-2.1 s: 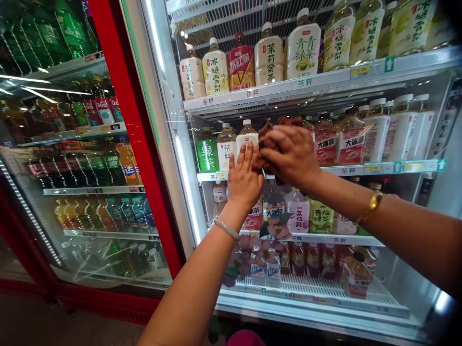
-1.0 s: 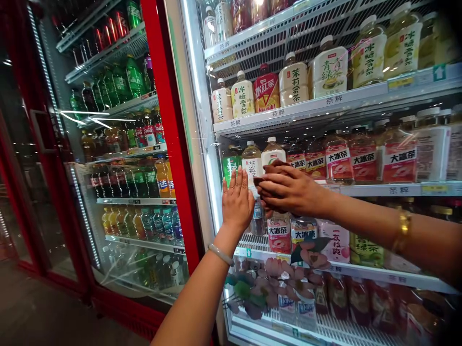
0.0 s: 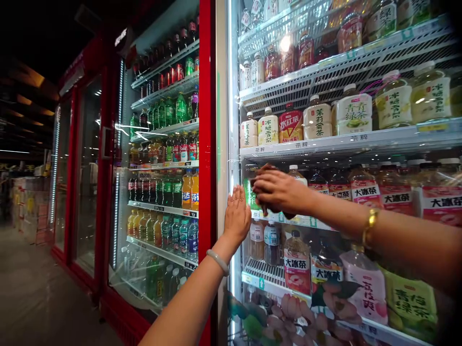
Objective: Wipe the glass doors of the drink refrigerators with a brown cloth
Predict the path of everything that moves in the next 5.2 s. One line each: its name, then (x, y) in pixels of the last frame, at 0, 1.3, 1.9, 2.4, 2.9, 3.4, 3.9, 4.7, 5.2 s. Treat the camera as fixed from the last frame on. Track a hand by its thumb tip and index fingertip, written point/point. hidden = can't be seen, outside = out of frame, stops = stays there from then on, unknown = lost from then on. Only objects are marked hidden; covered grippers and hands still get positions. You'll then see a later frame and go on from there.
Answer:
brown cloth: (264, 186) (364, 153) (455, 110) outside outside outside outside outside outside
left hand: (247, 204)/(244, 185) (314, 158)/(316, 133) (378, 144)/(382, 113) (457, 124)/(455, 89) outside outside outside outside outside
right hand: (261, 200)/(256, 197) (348, 172)/(336, 162) (436, 121)/(429, 109) outside outside outside outside outside outside

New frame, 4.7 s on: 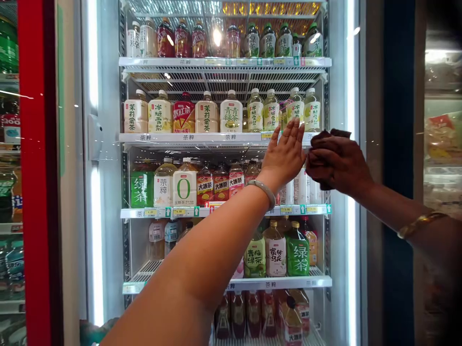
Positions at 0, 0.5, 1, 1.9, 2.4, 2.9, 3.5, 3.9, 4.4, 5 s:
brown cloth: (326, 155) (333, 152) (320, 154) (312, 140) (300, 143) (265, 153) (223, 165) (203, 158) (195, 176) (197, 197)
left hand: (299, 149)/(303, 125) (301, 149)/(303, 125) (299, 147)/(301, 124) (296, 149)/(298, 127) (285, 163)/(285, 139) (282, 173)/(270, 143) (250, 198)/(250, 162) (227, 160)/(227, 148) (222, 166)/(223, 151) (225, 192)/(228, 185)
right hand: (316, 155)/(314, 145) (314, 166)/(314, 141) (311, 154)/(304, 145) (298, 145)/(295, 139) (285, 152)/(283, 146) unknown

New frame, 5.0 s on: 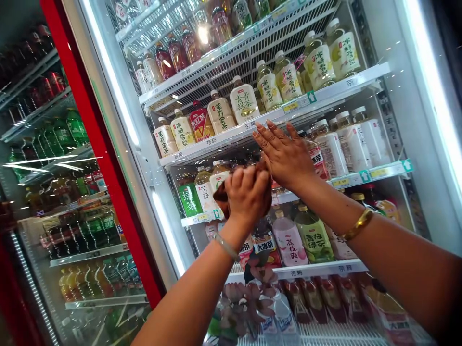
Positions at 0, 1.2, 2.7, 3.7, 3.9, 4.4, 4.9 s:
brown cloth: (238, 192) (224, 173) (239, 183) (231, 200) (208, 195) (197, 196) (200, 209)
left hand: (265, 180)/(265, 172) (250, 166)/(246, 160) (254, 178)/(250, 172) (253, 192)/(251, 185) (230, 191)/(228, 183) (208, 195)/(201, 187) (221, 207)/(221, 197)
right hand: (263, 153)/(250, 127) (270, 169)/(261, 146) (273, 173)/(260, 150) (264, 181)/(259, 156) (254, 194)/(244, 174) (252, 197)/(241, 173) (250, 198)/(243, 175)

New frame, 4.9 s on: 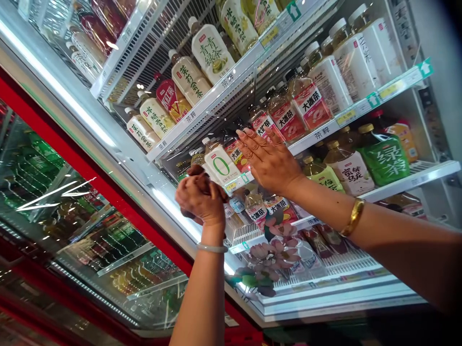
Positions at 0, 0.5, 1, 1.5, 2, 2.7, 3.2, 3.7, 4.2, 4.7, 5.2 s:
brown cloth: (201, 190) (207, 193) (199, 204) (211, 204) (224, 190) (254, 169) (283, 142) (292, 109) (336, 85) (374, 59) outside
left hand: (223, 183)/(220, 173) (215, 183)/(207, 178) (205, 199)/(197, 194) (217, 191)/(210, 185) (245, 177)/(244, 169) (278, 151)/(281, 144) (332, 133)/(342, 129) (369, 94)/(369, 88) (427, 70)/(420, 69) outside outside
right hand: (249, 163)/(233, 139) (232, 170)/(225, 143) (226, 186)/(211, 168) (230, 186)/(214, 170) (255, 160)/(233, 148) (292, 129)/(271, 111) (327, 103)/(307, 83) (377, 79)/(364, 50) (425, 36)/(405, 10) outside outside

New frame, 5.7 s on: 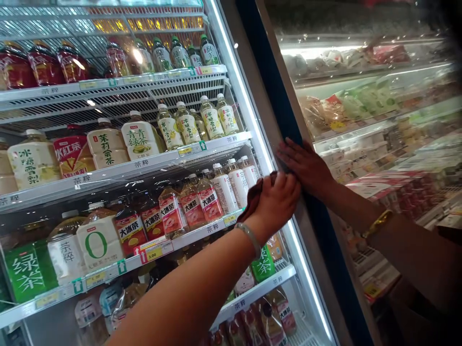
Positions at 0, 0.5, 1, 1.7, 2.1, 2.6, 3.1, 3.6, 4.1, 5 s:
brown cloth: (260, 195) (275, 197) (292, 200) (289, 214) (282, 225) (286, 238) (279, 231) (266, 236) (251, 253) (188, 286)
right hand: (286, 163)/(274, 151) (300, 159)/(289, 141) (281, 208)/(291, 184) (281, 203)/(273, 191) (271, 216)/(265, 208) (278, 234)/(272, 227) (272, 232)/(268, 221) (264, 235)/(257, 226) (247, 250)/(238, 243) (184, 307)/(174, 301)

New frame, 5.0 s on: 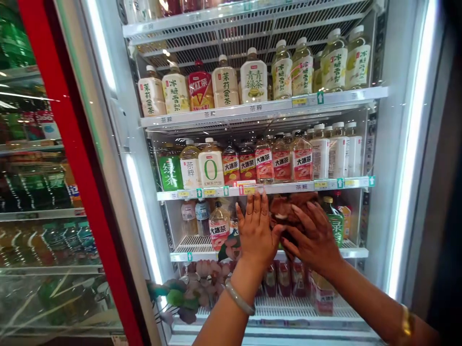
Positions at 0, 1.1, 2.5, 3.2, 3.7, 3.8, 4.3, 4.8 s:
brown cloth: (292, 216) (227, 234) (163, 247) (244, 250) (283, 248) (285, 248) (310, 251) (322, 257)
left hand: (283, 224)/(264, 194) (211, 239)/(202, 210) (155, 268)/(142, 242) (229, 283)/(219, 247) (270, 279)/(255, 246) (282, 283)/(265, 248) (306, 277)/(288, 242) (327, 280)/(308, 243)
right hand: (284, 229)/(283, 222) (217, 248)/(213, 247) (156, 267)/(150, 259) (240, 264)/(237, 260) (277, 267)/(274, 261) (278, 266)/(274, 260) (303, 268)/(300, 261) (317, 273)/(311, 266)

